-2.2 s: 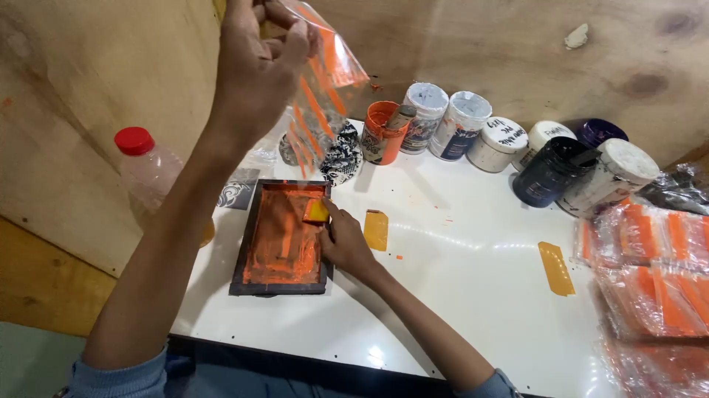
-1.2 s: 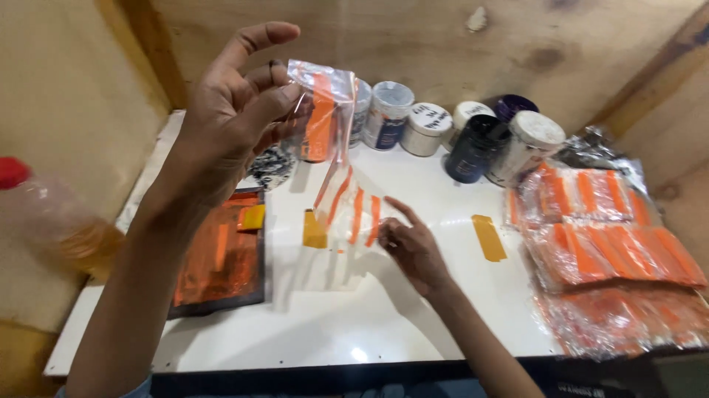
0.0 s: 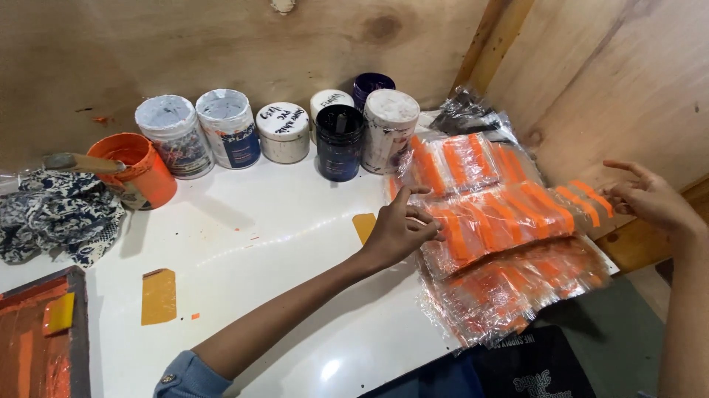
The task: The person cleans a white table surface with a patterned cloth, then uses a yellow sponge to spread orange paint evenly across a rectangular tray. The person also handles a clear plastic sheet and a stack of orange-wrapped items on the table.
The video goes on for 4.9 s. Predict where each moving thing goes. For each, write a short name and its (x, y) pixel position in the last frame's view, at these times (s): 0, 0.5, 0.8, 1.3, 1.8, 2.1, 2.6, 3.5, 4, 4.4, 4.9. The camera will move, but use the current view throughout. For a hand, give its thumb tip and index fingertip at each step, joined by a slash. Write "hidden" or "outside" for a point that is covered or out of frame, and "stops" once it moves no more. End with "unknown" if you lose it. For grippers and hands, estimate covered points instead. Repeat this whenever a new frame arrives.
clear plastic strip with orange stripes: (518, 212) (522, 202) (516, 209) (482, 217) stops
black-and-white patterned cloth: (55, 216) (55, 216) (55, 216) (55, 216) (55, 216) (64, 219) outside (9, 140) (257, 290) (244, 304) (283, 314)
left hand: (441, 224)/(431, 195) (445, 230)/(436, 201) (443, 235)/(438, 205) (399, 233)/(400, 208) (119, 262)/(116, 244) (48, 243)/(49, 223) outside outside outside outside outside
right hand: (606, 186)/(601, 164) (609, 169)/(602, 159) (600, 181)/(584, 174) (609, 207)/(575, 191) (522, 193)/(503, 182) (244, 270)/(200, 273) outside/(17, 217) (56, 184)/(46, 165) (252, 252)/(234, 229) (185, 314)/(190, 268) (258, 314)/(220, 292)

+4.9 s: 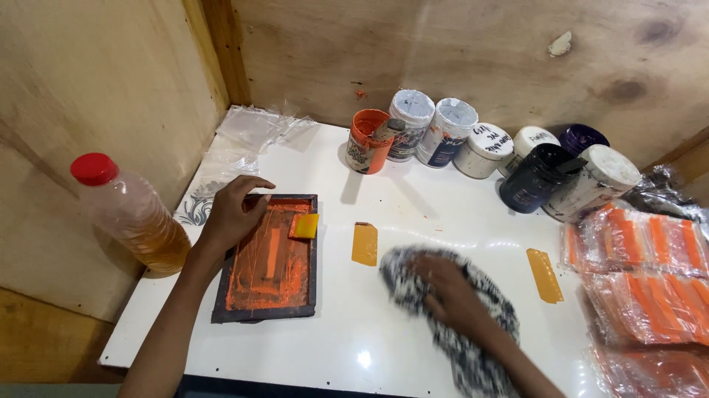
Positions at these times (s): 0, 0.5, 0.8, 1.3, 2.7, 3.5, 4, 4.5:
black-and-white patterned cloth: (454, 306) (445, 309) (455, 300) (416, 247) (407, 297) (377, 219) (441, 252) (487, 320)
right hand: (430, 296)/(407, 263) (423, 298)/(397, 282) (428, 279)/(409, 263) (387, 227)/(382, 205) (383, 282)/(358, 255) (353, 201)/(339, 183) (423, 229)/(403, 206) (460, 304)/(445, 273)

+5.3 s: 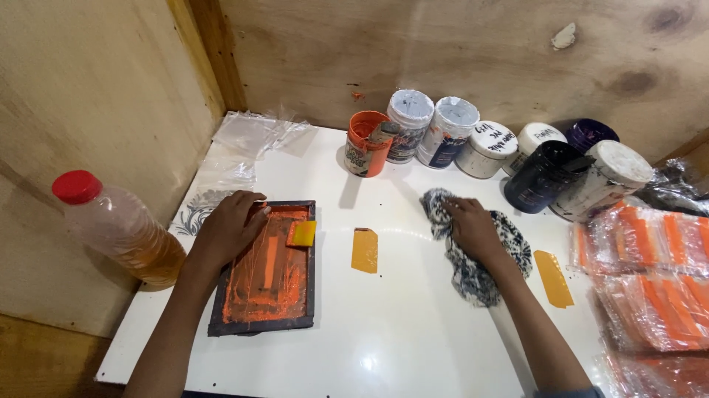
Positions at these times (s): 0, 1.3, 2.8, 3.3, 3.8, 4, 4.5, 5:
black-and-white patterned cloth: (476, 243) (403, 267) (395, 282) (377, 366) (460, 352) (483, 314) (416, 247) (403, 253)
right hand: (458, 217)/(440, 207) (376, 250)/(368, 222) (365, 251)/(372, 223) outside/(342, 344) (446, 370)/(430, 318) (457, 293)/(456, 253) (384, 219)/(382, 195) (374, 220)/(368, 199)

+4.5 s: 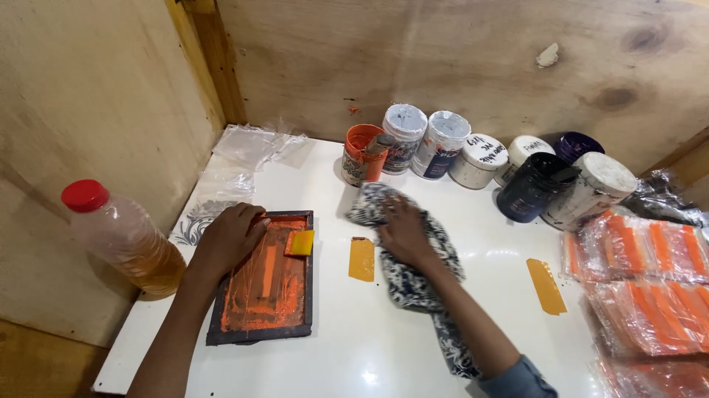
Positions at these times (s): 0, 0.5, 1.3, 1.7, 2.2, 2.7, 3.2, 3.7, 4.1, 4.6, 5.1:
black-and-white patterned cloth: (412, 254) (399, 260) (486, 323) (420, 332) (373, 239) (409, 317) (504, 309) (503, 340) (454, 336) (264, 109) (222, 168)
rectangular screen frame with orange paint: (266, 276) (266, 276) (266, 276) (266, 276) (266, 276) (266, 276) (266, 276) (266, 276) (277, 286) stops
left hand: (265, 220)/(263, 212) (264, 220)/(262, 212) (264, 222)/(261, 214) (263, 221)/(261, 213) (264, 218)/(262, 211) (263, 220)/(262, 213) (262, 221)/(261, 213) (265, 221)/(264, 213) (273, 219)/(276, 221) (234, 205)/(245, 189) (247, 196)/(249, 185)
right hand: (381, 228)/(379, 204) (372, 228)/(365, 207) (453, 307)/(453, 270) (402, 322)/(357, 301) (351, 210)/(325, 199) (391, 302)/(354, 284) (482, 275)/(476, 249) outside/(496, 321) (511, 338)/(443, 302) (305, 129)/(274, 90) (248, 184)/(225, 156)

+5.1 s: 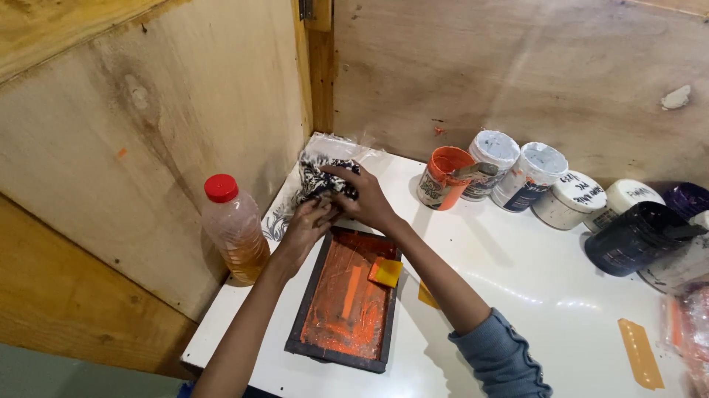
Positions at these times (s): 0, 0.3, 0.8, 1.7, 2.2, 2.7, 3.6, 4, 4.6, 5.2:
black-and-white patterned cloth: (325, 179) (325, 184) (321, 183) (353, 160) (388, 155) stops
plain clear plastic strip: hidden hidden hidden hidden (312, 186) (311, 181) (336, 183) (364, 226) (537, 303) (526, 312)
left hand: (331, 205)/(333, 194) (330, 197)/(332, 199) (332, 206)/(333, 195) (336, 202)/(346, 178) (324, 218)/(318, 207) (308, 205)/(313, 203) (314, 198)/(315, 198) (301, 224)/(293, 226) (478, 288)/(467, 272) (438, 297)/(451, 282)
right hand: (335, 194)/(320, 166) (340, 187)/(320, 166) (345, 177)/(331, 159) (368, 154)/(363, 133) (368, 172)/(360, 154) (327, 198)/(325, 197) (364, 161)/(357, 160) (434, 220)/(421, 212) (610, 304)/(612, 301) (601, 317)/(602, 318)

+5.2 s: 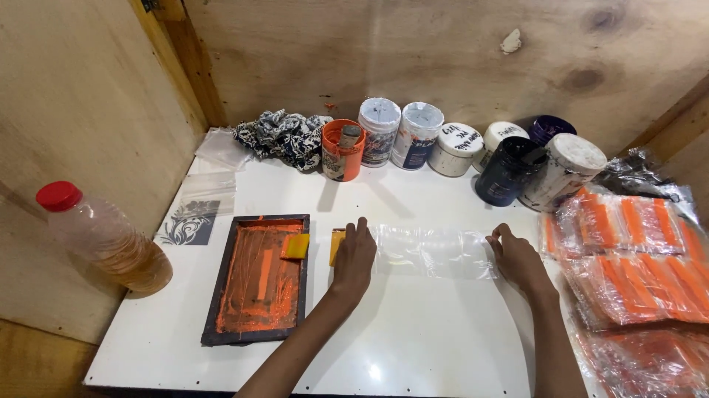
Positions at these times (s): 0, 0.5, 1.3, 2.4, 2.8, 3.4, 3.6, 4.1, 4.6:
rectangular screen frame with orange paint: (260, 279) (260, 279) (260, 279) (260, 279) (260, 279) (260, 279) (267, 275) (321, 273) (292, 252)
yellow squeegee: (295, 247) (295, 247) (295, 247) (295, 247) (295, 247) (295, 247) (299, 242) (351, 241) (322, 213)
left hand: (356, 258)/(364, 242) (352, 263)/(360, 237) (396, 248)/(383, 225) (399, 250)/(381, 221) (322, 287)/(284, 235) (242, 344)/(231, 328) (248, 341)/(231, 332) (306, 343)/(287, 326) (283, 332)/(261, 319)
right hand: (491, 241)/(494, 242) (486, 239)/(495, 240) (410, 247)/(412, 222) (459, 245)/(469, 223) (451, 238)/(454, 213) (370, 292)/(356, 260) (369, 292)/(355, 260) (380, 271)/(371, 246) (387, 266)/(378, 242)

